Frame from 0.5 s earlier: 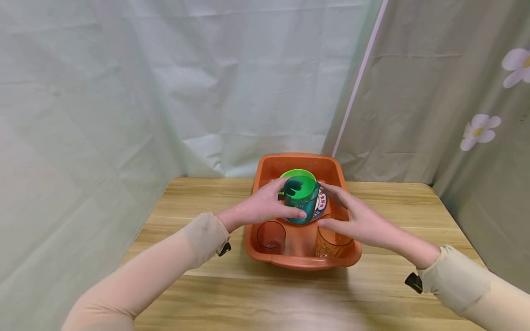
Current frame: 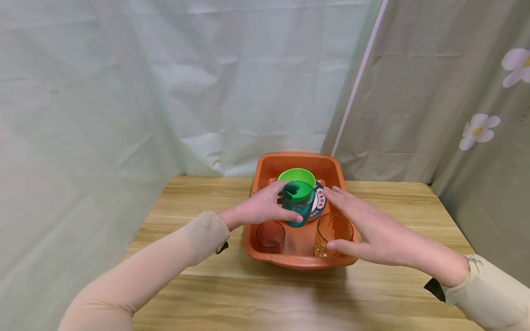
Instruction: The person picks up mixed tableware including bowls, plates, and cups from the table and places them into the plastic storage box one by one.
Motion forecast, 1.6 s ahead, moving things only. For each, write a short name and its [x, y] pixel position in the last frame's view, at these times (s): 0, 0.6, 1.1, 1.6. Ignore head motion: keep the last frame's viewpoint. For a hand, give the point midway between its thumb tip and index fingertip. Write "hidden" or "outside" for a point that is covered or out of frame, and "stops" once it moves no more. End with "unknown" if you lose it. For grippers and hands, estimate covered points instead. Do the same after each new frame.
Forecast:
translucent teal cup: [298, 205] [298, 211] [299, 217] [301, 223]
left hand: [294, 203] [293, 212] [293, 216] [292, 224]
right hand: [317, 216] [312, 240] [308, 248] [317, 238]

